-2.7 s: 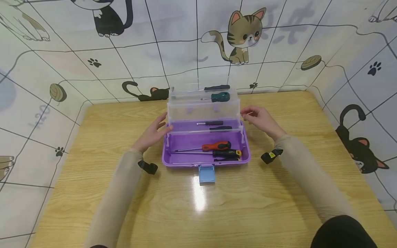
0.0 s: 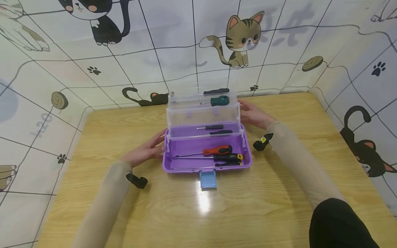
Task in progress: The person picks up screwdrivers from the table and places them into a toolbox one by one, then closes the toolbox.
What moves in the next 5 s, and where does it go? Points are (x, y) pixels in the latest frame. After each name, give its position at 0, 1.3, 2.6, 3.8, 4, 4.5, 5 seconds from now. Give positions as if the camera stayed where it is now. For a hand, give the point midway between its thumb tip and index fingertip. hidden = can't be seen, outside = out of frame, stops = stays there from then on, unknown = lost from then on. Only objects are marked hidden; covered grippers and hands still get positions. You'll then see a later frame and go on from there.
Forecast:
right hand: (237, 106) (239, 103) (242, 100) (249, 83) (246, 86) (245, 79) (243, 73)

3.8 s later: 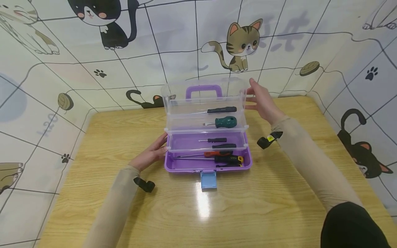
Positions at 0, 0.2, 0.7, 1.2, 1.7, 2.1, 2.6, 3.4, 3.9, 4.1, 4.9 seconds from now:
right hand: (249, 86) (246, 89) (245, 82) (243, 76) (244, 78) (245, 81) (245, 82) (246, 93) (249, 98) (251, 102) (253, 115)

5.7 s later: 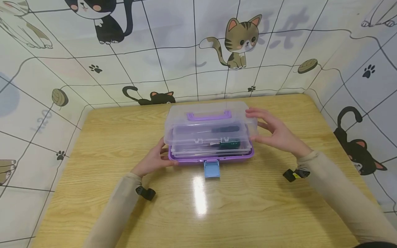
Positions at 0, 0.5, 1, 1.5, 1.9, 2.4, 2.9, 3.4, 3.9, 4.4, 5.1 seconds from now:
left hand: (178, 147) (176, 145) (170, 134) (171, 133) (176, 137) (180, 133) (179, 133) (179, 133) (178, 133) (179, 133) (182, 130)
right hand: (252, 128) (250, 138) (248, 146) (251, 134) (249, 135) (245, 130) (244, 129) (239, 134) (226, 146) (225, 162) (223, 164)

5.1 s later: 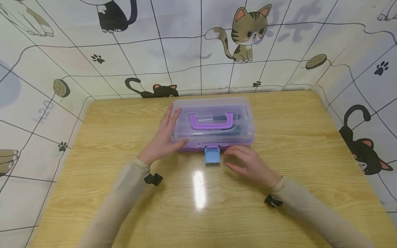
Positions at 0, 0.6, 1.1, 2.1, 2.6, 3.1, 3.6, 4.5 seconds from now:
right hand: (227, 161) (225, 164) (225, 164) (225, 159) (225, 157) (224, 152) (223, 150) (219, 150)

